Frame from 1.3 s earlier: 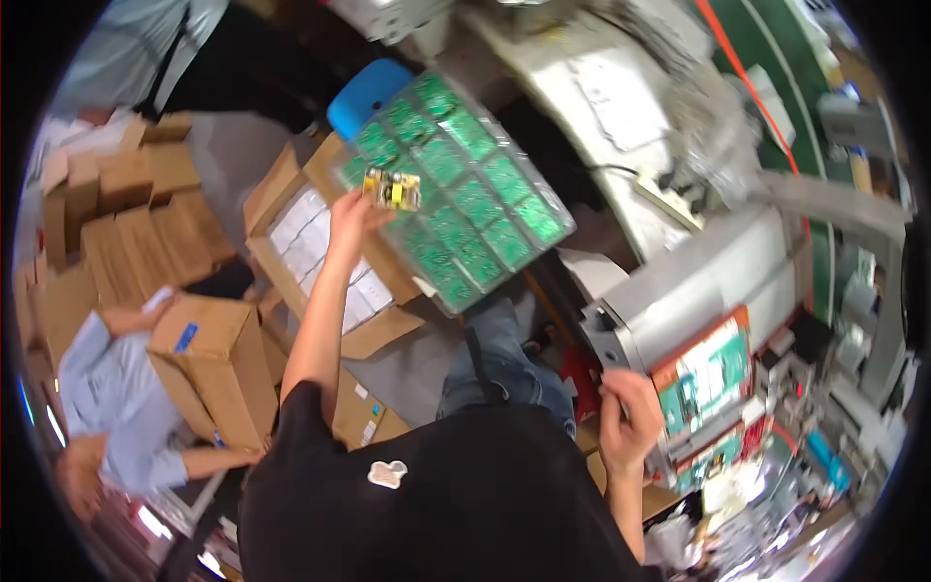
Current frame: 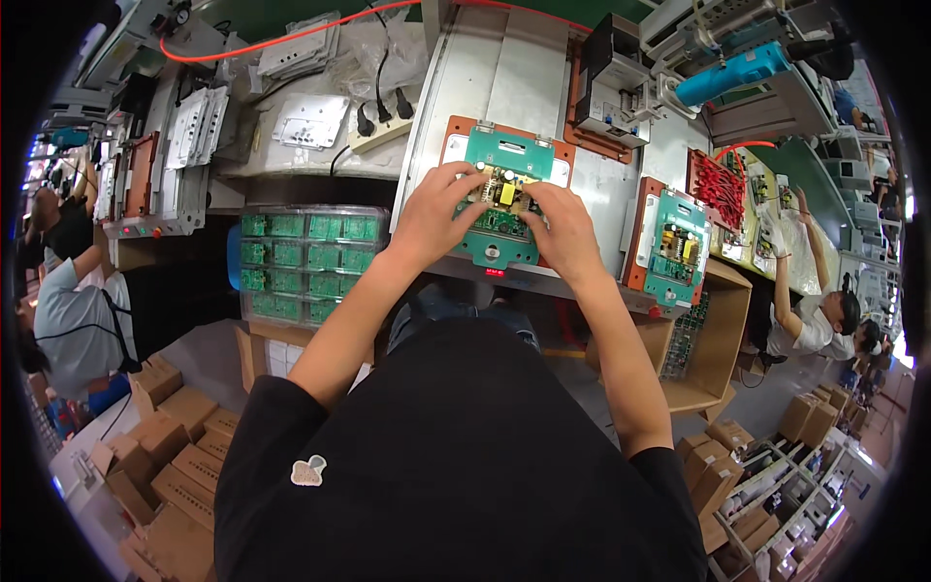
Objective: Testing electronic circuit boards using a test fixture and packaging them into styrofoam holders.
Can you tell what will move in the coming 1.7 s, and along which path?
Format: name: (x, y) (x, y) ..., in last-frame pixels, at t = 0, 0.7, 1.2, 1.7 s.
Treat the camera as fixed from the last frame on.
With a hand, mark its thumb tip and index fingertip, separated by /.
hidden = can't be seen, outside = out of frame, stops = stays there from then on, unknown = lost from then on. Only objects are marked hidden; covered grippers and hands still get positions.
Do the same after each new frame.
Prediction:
green circuit board with yellow transformer: (503, 198) (494, 115) stops
left hand: (483, 205)/(484, 179) (389, 257)/(367, 206) (333, 207)/(315, 178) (571, 272)/(578, 247)
right hand: (527, 214)/(528, 186) (573, 297)/(568, 292) outside (726, 337)/(706, 356)

